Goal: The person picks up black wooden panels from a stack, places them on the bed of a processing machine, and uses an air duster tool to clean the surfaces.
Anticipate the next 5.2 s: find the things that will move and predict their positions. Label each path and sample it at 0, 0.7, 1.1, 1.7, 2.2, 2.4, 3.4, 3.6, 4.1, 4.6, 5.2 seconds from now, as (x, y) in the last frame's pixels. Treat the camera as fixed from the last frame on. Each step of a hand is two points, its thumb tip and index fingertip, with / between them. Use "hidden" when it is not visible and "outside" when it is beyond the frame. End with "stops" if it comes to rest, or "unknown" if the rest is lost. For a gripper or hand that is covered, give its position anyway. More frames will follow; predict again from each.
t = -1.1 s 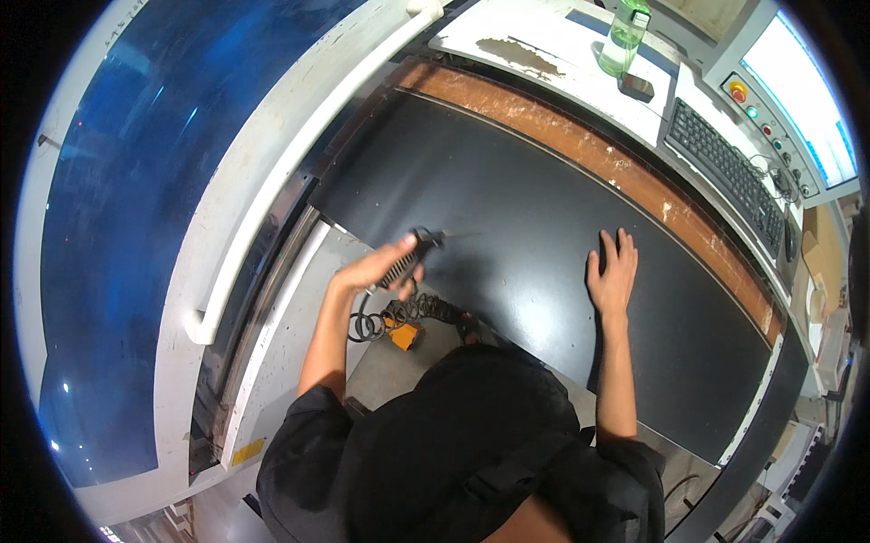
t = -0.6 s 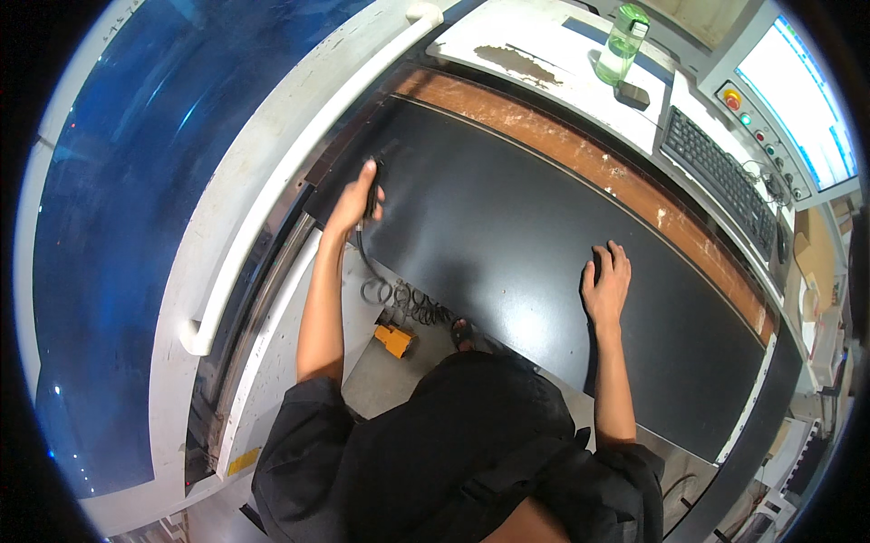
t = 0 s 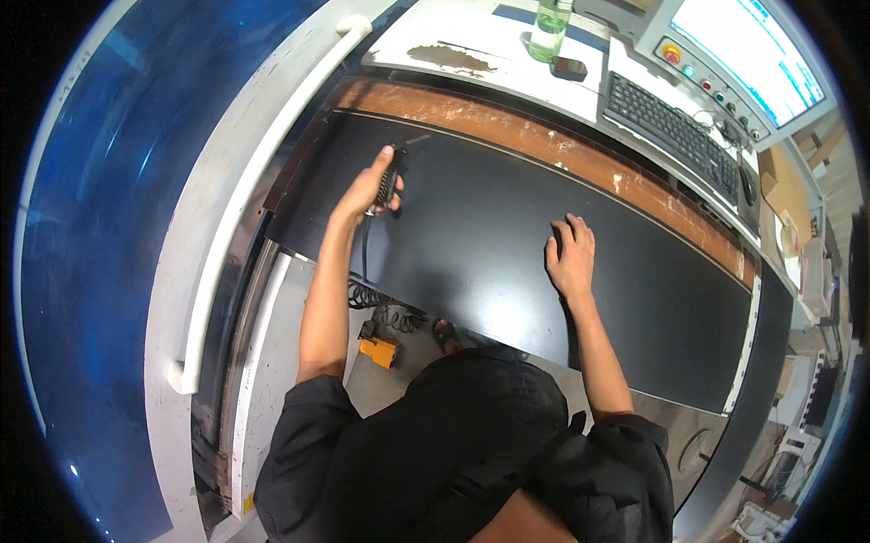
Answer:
black air duster gun with coiled hose: (394, 163) (530, 203) (619, 230) (731, 308) (717, 360) (710, 375) (538, 338) (535, 369) (502, 306) (519, 385) (470, 388)
left hand: (386, 148)/(398, 187) (526, 182)/(526, 229) (628, 208)/(614, 245) (740, 297)/(719, 320) (729, 355)/(698, 368) (719, 374)/(689, 379) (536, 338)/(513, 355) (533, 368)/(514, 383) (502, 300)/(486, 329) (519, 384)/(494, 399) (460, 388)/(459, 400)
right hand: (554, 239)/(557, 224) (556, 278)/(555, 268) (663, 345)/(661, 339) (677, 363)/(679, 361) (676, 363)/(678, 360) (676, 364)/(679, 362) (685, 373)/(685, 367) (683, 364)/(682, 358) (626, 310)/(625, 304) (629, 312)/(627, 306) (588, 275)/(583, 272)

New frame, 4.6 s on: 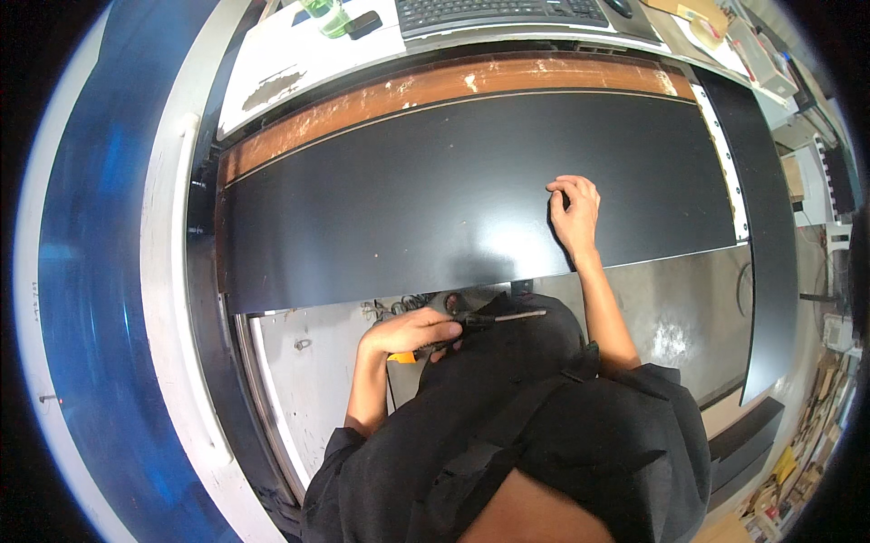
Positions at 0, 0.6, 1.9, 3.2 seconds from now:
black air duster gun with coiled hose: (465, 324) (427, 348) (245, 316) (396, 288)
left hand: (459, 324)/(452, 348) (415, 353)/(427, 363) (229, 313)/(259, 318) (381, 292)/(406, 310)
right hand: (557, 193)/(553, 189) (490, 184)/(485, 183) (456, 181)/(452, 180) (456, 193)/(452, 207)

